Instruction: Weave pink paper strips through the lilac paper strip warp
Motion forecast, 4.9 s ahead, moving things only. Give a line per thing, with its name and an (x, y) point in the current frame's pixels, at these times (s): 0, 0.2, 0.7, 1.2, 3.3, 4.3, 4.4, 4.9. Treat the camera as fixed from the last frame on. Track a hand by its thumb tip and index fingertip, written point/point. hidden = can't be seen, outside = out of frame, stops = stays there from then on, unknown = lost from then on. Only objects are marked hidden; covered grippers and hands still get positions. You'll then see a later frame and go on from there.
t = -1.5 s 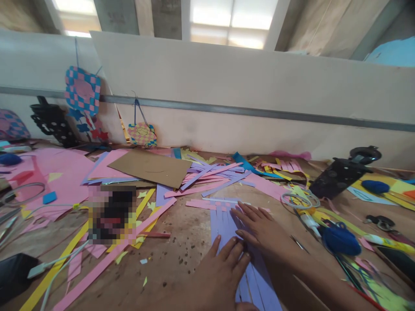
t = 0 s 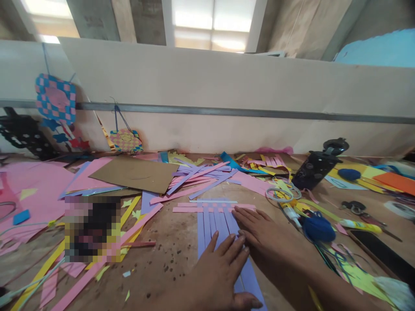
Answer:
left hand: outside/(253, 249) outside/(250, 249) (246, 282)/(248, 252) (248, 288)/(246, 253) (246, 290)/(248, 267) (243, 279)/(255, 257) (244, 279)/(255, 256) (244, 275)/(253, 258)
right hand: (244, 233)/(232, 216) (244, 232)/(231, 216) (228, 229)/(220, 212) (227, 229)/(220, 211) (210, 230)/(203, 210) (216, 230)/(209, 211) (216, 230)/(207, 211) (219, 221)/(209, 209)

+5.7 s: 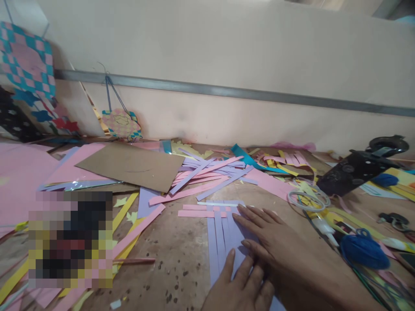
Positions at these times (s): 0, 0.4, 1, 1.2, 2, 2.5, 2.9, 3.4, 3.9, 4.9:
right hand: (246, 239)/(233, 219) (257, 234)/(245, 213) (256, 240)/(244, 217) (255, 240)/(243, 216) (244, 243)/(233, 215) (233, 243)/(219, 219) (230, 243)/(220, 218) (240, 240)/(228, 215) (256, 242)/(242, 220) (246, 242)/(233, 217)

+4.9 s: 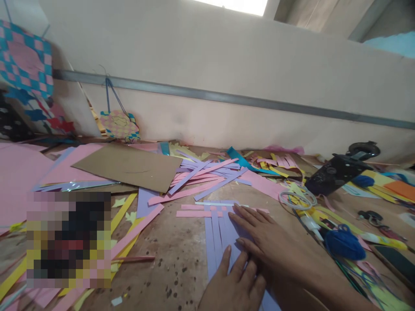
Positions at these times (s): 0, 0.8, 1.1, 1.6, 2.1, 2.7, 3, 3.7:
left hand: (265, 292)/(264, 273) (243, 261)/(234, 244) (209, 245)/(204, 219) (212, 245)/(205, 217) (211, 244)/(204, 215) (211, 250)/(207, 217) stops
right hand: (241, 239)/(229, 216) (231, 240)/(222, 215) (218, 284)/(205, 238) (217, 293)/(203, 244) (219, 293)/(205, 241) (251, 250)/(240, 219) (252, 251)/(241, 219) (279, 248)/(263, 217)

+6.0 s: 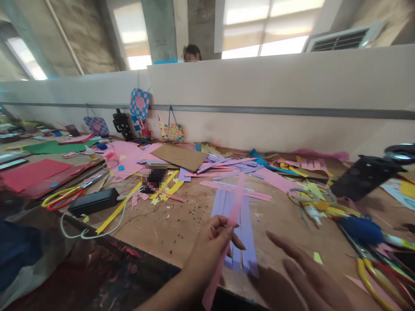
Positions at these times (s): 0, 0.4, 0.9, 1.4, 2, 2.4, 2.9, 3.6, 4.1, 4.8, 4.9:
pink paper strip: (228, 235) (321, 271) (321, 262) (285, 290) (287, 253) (280, 252) (278, 252) (272, 250) stops
left hand: (240, 224)/(238, 230) (265, 286)/(268, 279) (255, 273)/(256, 259) (248, 238)/(250, 244) (248, 241)/(250, 243) (236, 270)/(234, 259) (237, 273)/(234, 263) (239, 268)/(238, 268) (239, 264)/(241, 265) (223, 239)/(231, 235) (221, 241)/(227, 237)
right hand: (284, 264)/(272, 239) (316, 271)/(306, 272) (326, 288)/(316, 283) (288, 282)/(292, 299) (258, 246)/(250, 235) (264, 257)/(256, 263) (248, 249)/(247, 253) (238, 250)/(239, 241) (252, 247)/(247, 252) (249, 264)/(242, 272) (249, 263)/(242, 272)

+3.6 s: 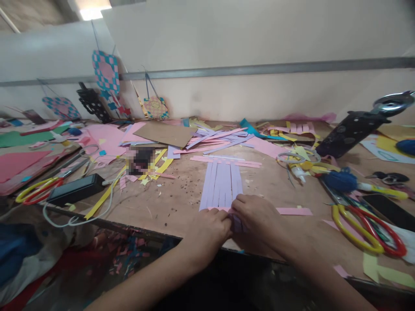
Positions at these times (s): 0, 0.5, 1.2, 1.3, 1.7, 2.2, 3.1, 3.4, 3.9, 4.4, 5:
pink paper strip: (259, 210) (260, 210) (261, 211) (261, 211) (261, 210) (262, 209) (263, 205) (255, 203) (264, 211) (258, 211) (256, 206)
left hand: (229, 229)/(229, 229) (230, 225)/(232, 226) (214, 208)/(221, 203) (212, 209)/(218, 205) (214, 208)/(216, 209) (221, 208)/(224, 211) (218, 196)/(218, 201) (218, 196)/(219, 199) (217, 200)/(222, 201) (207, 208)/(210, 208) (210, 205)/(211, 209)
right hand: (229, 214)/(229, 207) (241, 210)/(237, 215) (239, 225)/(232, 231) (238, 224)/(233, 231) (233, 210)/(228, 217) (235, 207)/(232, 208) (245, 208)/(244, 211) (241, 211)/(242, 217) (233, 208)/(233, 205) (234, 213)/(227, 219) (225, 207)/(222, 214)

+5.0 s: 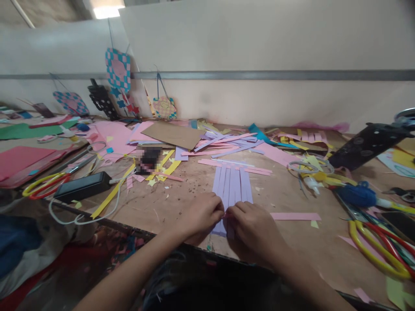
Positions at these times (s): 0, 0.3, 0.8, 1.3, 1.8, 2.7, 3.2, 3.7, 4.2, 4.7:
pink paper strip: (270, 216) (261, 207) (262, 206) (260, 206) (259, 209) (253, 206) (251, 207) (250, 208) (251, 209) (249, 214)
left hand: (220, 211)/(221, 216) (221, 231)/(223, 221) (221, 214)/(221, 221) (224, 208)/(225, 210) (217, 212)/(222, 199) (209, 225)/(208, 226) (210, 209)/(212, 212) (203, 217)/(205, 216) (205, 217)/(205, 218) (199, 206)/(201, 209)
right hand: (235, 215)/(233, 222) (237, 213)/(231, 217) (236, 214)/(230, 217) (236, 217)/(232, 222) (236, 214)/(228, 214) (228, 214)/(223, 217) (225, 217)/(225, 226) (237, 213)/(234, 215) (269, 225)/(256, 211) (265, 233)/(254, 219)

